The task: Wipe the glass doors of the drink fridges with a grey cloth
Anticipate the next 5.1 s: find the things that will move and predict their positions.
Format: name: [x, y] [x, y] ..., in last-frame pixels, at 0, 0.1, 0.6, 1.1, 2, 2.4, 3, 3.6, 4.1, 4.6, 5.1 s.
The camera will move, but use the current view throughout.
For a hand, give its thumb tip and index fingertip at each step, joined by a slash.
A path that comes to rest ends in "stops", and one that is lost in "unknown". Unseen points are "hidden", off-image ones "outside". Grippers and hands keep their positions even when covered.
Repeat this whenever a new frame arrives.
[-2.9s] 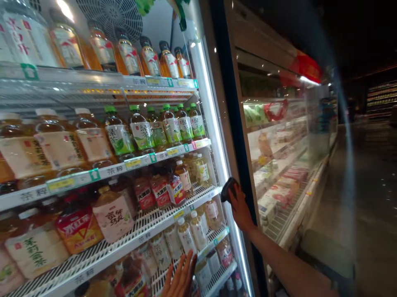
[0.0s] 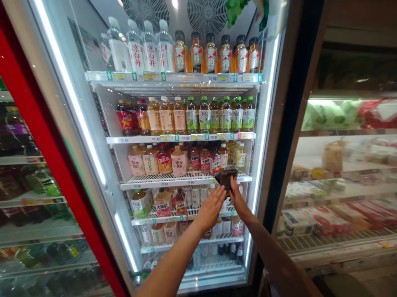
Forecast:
dark grey cloth: hidden [228, 176] [226, 181] [217, 184] [205, 184] [190, 187] [183, 177] [162, 177] [153, 185] [142, 187] [142, 192]
left hand: [214, 208]/[226, 190] [223, 201]/[232, 184] [232, 193]/[237, 181] [221, 196]/[226, 183] [208, 199]/[214, 185] [199, 197]/[200, 183] [189, 191]/[192, 177] [177, 188]/[173, 172] [170, 194]/[165, 178] [158, 195]/[153, 179] [155, 199]/[152, 183]

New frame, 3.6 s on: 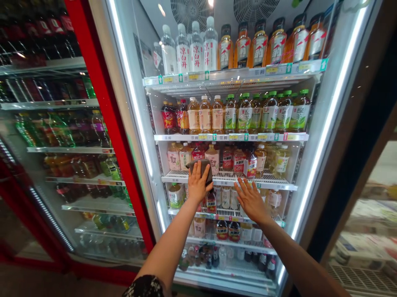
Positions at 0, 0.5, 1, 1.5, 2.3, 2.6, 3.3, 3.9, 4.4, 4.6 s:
dark grey cloth: [200, 172] [192, 179] [182, 179] [182, 183] [160, 178] [167, 173] [151, 184] [142, 178] [144, 191] [137, 159]
left hand: [213, 184]/[210, 168] [206, 189]/[203, 173] [195, 188]/[192, 173] [192, 192]/[191, 176] [175, 186]/[170, 171] [173, 187]/[176, 172] [156, 194]/[156, 180] [151, 186]/[147, 173] [152, 197]/[147, 183] [148, 171]/[140, 157]
right hand: [239, 196]/[234, 183] [240, 195]/[235, 184] [239, 197]/[235, 185] [236, 198]/[234, 186] [206, 196]/[195, 186] [199, 189]/[188, 180] [198, 188]/[190, 177] stops

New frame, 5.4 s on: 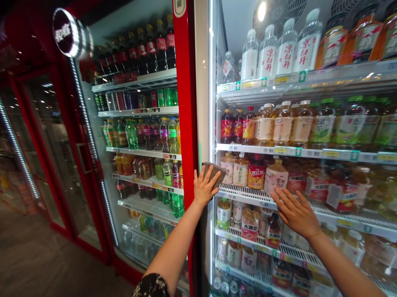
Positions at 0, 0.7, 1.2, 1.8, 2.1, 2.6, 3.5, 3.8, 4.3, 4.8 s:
dark grey cloth: [213, 173] [228, 167] [239, 163] [262, 178] [261, 164] [279, 164] [299, 169] [330, 192] [365, 194] [386, 191]
left hand: [219, 184]/[221, 171] [233, 181]/[233, 165] [243, 179]/[247, 164] [263, 196]/[274, 184] [266, 183]/[271, 166] [285, 185]/[289, 165] [306, 189]/[315, 170] [324, 207]/[350, 194] [347, 208]/[387, 200] [367, 207]/outside
right hand: [276, 208]/[271, 194] [275, 205]/[269, 191] [276, 203]/[268, 190] [304, 226]/[285, 212] [318, 231]/[297, 215] [336, 239]/[311, 219] [384, 266]/[352, 236] outside/[365, 242] outside/[384, 241] outside/[388, 245]

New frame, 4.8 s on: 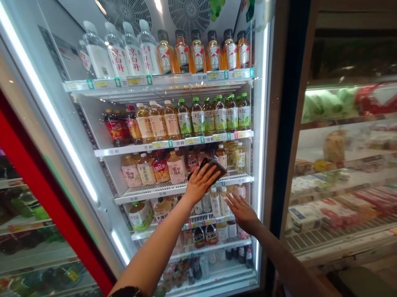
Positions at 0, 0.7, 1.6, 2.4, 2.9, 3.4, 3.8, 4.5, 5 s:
dark grey cloth: [212, 169] [212, 165] [237, 175] [255, 169] [262, 167] [260, 153] [256, 139] [250, 159] [227, 157]
left hand: [209, 182]/[217, 171] [214, 180]/[221, 168] [236, 182]/[251, 179] [252, 175]/[267, 171] [262, 173]/[273, 172] [260, 166]/[272, 161] [256, 156]/[268, 144] [246, 168]/[259, 158] [227, 172]/[234, 159]
right hand: [236, 214]/[225, 200] [245, 211]/[232, 199] [258, 209]/[245, 196] [267, 207]/[259, 190] [269, 207]/[258, 191] [271, 206]/[258, 191] [268, 195]/[260, 181] [266, 184]/[267, 169] [251, 186]/[252, 172]

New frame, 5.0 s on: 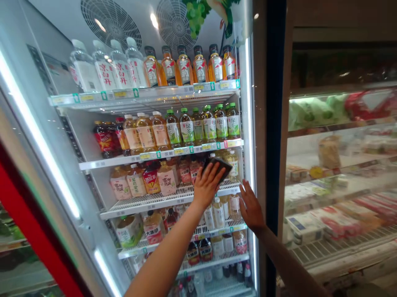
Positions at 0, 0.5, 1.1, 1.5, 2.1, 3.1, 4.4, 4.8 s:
dark grey cloth: [216, 168] [189, 169] [163, 180] [154, 178] [138, 194] [112, 204] [77, 214] [58, 203]
left hand: [217, 184]/[223, 170] [195, 185]/[195, 170] [177, 192]/[171, 178] [168, 190]/[161, 175] [154, 199]/[143, 186] [127, 211]/[116, 196] [96, 217]/[80, 204] [82, 209]/[63, 194]
right hand: [241, 199]/[241, 185] [227, 204]/[218, 192] [216, 206]/[209, 197] [216, 206]/[210, 197] [213, 211]/[205, 200] [174, 221]/[161, 213] [176, 223]/[162, 216] [171, 226]/[161, 216]

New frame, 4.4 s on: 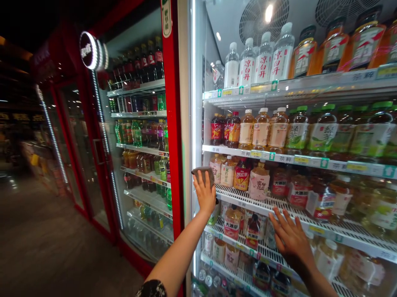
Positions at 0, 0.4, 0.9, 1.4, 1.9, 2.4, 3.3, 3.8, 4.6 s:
dark grey cloth: [203, 176] [196, 163] [190, 159] [187, 165] [187, 169] [186, 162] [210, 168] [223, 161] [232, 167]
left hand: [211, 184]/[207, 169] [205, 173]/[200, 158] [197, 169]/[194, 154] [192, 175]/[190, 160] [193, 180]/[189, 166] [193, 171]/[188, 157] [209, 178]/[214, 165] [222, 174]/[226, 160] [232, 180]/[239, 165]
right hand: [279, 230]/[271, 215] [275, 230]/[270, 215] [274, 234]/[269, 218] [272, 235]/[270, 217] [272, 234]/[270, 218] [271, 231]/[268, 217] [275, 227]/[269, 213] [276, 227]/[268, 212] [282, 231]/[269, 214]

